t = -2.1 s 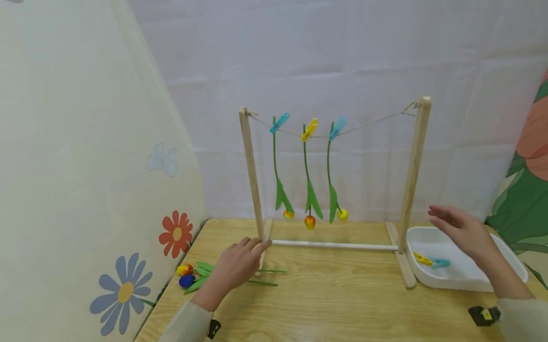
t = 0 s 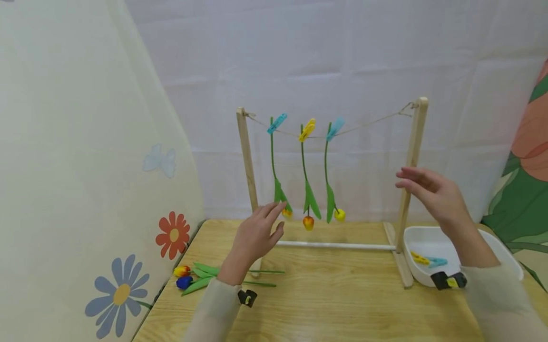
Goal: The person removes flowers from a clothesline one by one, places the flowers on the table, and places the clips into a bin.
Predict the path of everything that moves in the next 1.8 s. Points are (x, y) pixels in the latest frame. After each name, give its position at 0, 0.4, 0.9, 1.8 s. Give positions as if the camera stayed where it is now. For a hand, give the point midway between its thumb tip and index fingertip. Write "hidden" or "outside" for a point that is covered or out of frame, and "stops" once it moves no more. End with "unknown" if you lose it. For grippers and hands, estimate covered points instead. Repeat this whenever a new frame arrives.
left hand: (268, 212) (272, 205) (280, 194) (300, 170)
right hand: (382, 176) (373, 170) (366, 159) (351, 133)

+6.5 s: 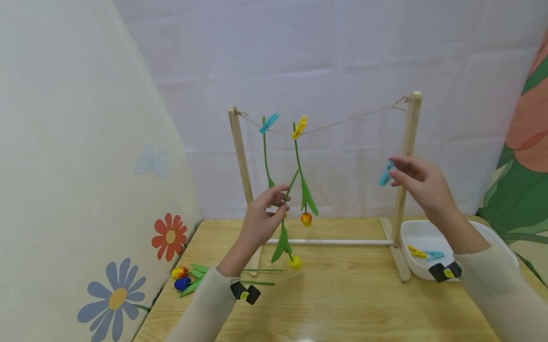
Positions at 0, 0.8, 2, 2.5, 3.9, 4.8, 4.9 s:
yellow tulip: (283, 228) (263, 234) (245, 221) (261, 222) (225, 252) (213, 257) (213, 257)
light blue clothespin: (386, 174) (408, 188) (439, 206) (444, 215) (449, 233) (455, 243) (456, 243)
left hand: (272, 196) (255, 204) (237, 216) (238, 225) (244, 251) (234, 255) (234, 256)
right hand: (369, 168) (391, 181) (419, 197) (425, 204) (425, 224) (433, 230) (434, 231)

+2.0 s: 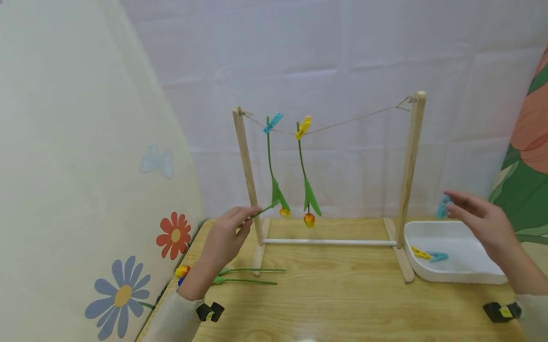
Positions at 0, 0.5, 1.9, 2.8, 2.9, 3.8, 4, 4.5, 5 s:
yellow tulip: (248, 220) (264, 221) (226, 251) (215, 256) (215, 256) (214, 261) stops
light blue clothespin: (444, 206) (448, 215) (451, 234) (458, 243) (459, 244) (463, 247) (465, 247) (460, 264) (460, 264)
left hand: (241, 216) (241, 224) (247, 251) (237, 254) (237, 255) (240, 259) (240, 260) (241, 261) (247, 254)
right hand: (423, 197) (429, 205) (429, 225) (437, 231) (438, 232) (440, 241) (442, 244) (443, 242) (433, 237)

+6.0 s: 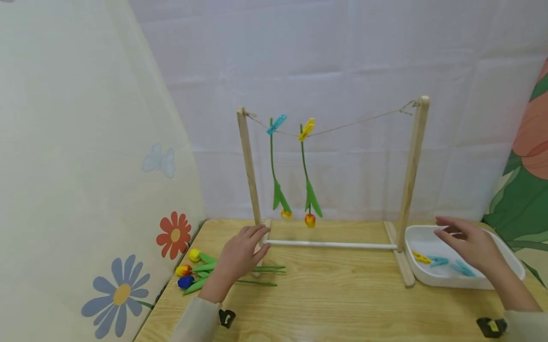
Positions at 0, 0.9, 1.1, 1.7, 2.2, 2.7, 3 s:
left hand: (253, 236) (263, 223) (265, 220) (269, 205) (273, 190) (277, 179) (277, 172)
right hand: (415, 223) (391, 208) (386, 205) (373, 190) (366, 178) (352, 165) (344, 153)

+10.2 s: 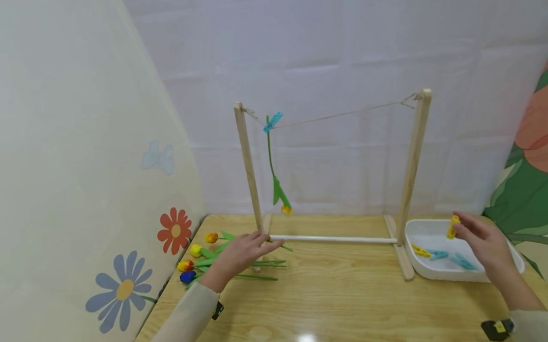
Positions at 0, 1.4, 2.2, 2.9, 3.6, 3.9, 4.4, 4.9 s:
red-orange tulip: (235, 238) (229, 246) (227, 247) (221, 245) stops
yellow clothespin: (453, 226) (457, 235) (471, 238) (466, 253) (466, 253) (466, 253) (466, 253) hidden
left hand: (255, 243) (249, 252) (244, 253) (249, 245) (255, 229) (257, 223) (256, 211) (255, 198)
right hand: (431, 216) (438, 226) (450, 233) (447, 226) (427, 212) (419, 207) (404, 197) (391, 190)

